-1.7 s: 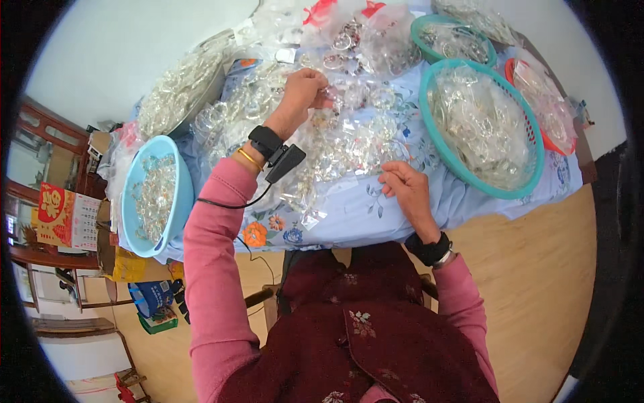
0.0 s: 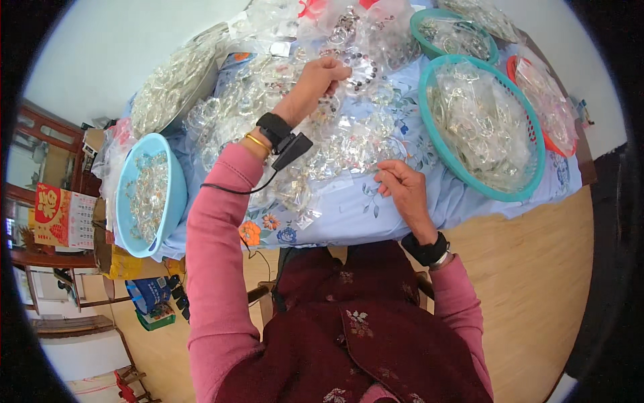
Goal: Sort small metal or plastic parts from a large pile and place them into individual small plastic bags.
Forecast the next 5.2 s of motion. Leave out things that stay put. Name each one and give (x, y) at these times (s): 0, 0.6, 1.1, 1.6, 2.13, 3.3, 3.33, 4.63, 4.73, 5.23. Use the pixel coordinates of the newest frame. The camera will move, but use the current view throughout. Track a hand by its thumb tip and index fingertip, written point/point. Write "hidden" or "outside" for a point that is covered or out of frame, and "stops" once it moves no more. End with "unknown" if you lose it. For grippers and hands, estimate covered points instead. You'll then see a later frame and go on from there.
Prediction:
bagged purple bead bracelet: (359, 71) (342, 88) (335, 67) (347, 60) stops
bagged silver bangle: (380, 92) (380, 92) (380, 92) (381, 96) (377, 104) (391, 102) stops
bagged silver bangle with dark red beads: hidden hidden hidden hidden (314, 107) (314, 107) (314, 107) (323, 107) (321, 105) (312, 125)
left hand: (350, 73)/(342, 76) (334, 84)/(326, 90) (324, 73)/(321, 71) (389, 115)/(387, 99) (358, 112)/(358, 103) (308, 126)/(303, 105) (305, 127)/(301, 106) (327, 107)/(323, 99) (319, 99)/(316, 95) (296, 119)/(303, 121)

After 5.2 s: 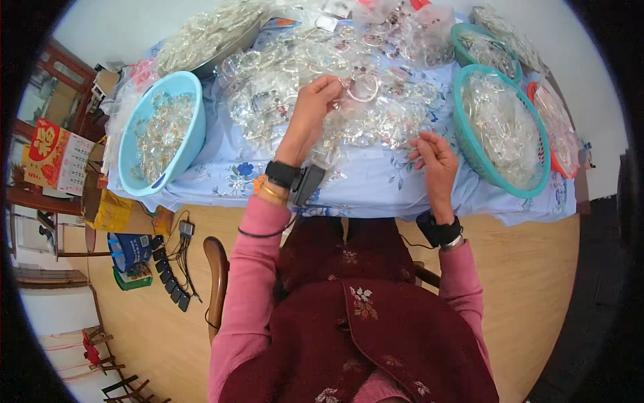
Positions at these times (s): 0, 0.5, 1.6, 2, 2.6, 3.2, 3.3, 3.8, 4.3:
bagged silver bangle with dark red beads: (363, 88) (377, 114) (400, 73) hidden hidden (392, 75) stops
bagged black bead bracelet: (265, 103) (265, 103) (261, 101) (283, 83) (334, 86) (378, 84) (387, 82) (486, 42) (488, 46)
left hand: (341, 83)/(347, 87) (363, 110)/(371, 112) (257, 108)/(259, 94) (268, 94)/(279, 88) (315, 89)/(322, 86) (369, 86)/(365, 87) (377, 82)/(375, 82) (459, 27)/(457, 26) (314, 75)/(316, 68)
right hand: (420, 142)/(417, 135) (390, 112)/(383, 112) (410, 75)/(408, 75) (348, 74)/(346, 72) (355, 78)/(354, 84) (406, 105)/(400, 101) (409, 125)/(407, 119) (407, 149)/(404, 142) (407, 150)/(404, 143)

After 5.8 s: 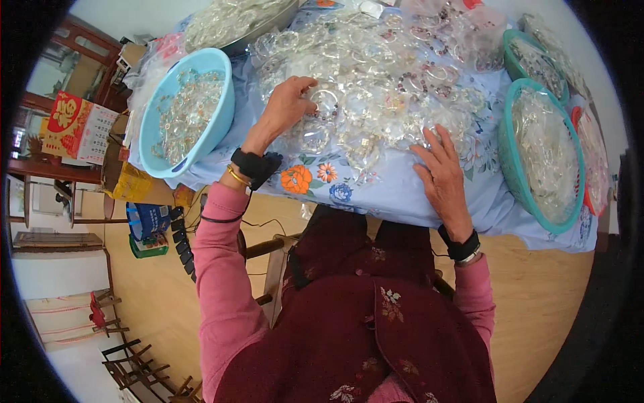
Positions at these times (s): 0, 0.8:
bagged red bead bracelet: (322, 104) (337, 82)
left hand: (312, 106)/(312, 84) (327, 72)/(326, 75)

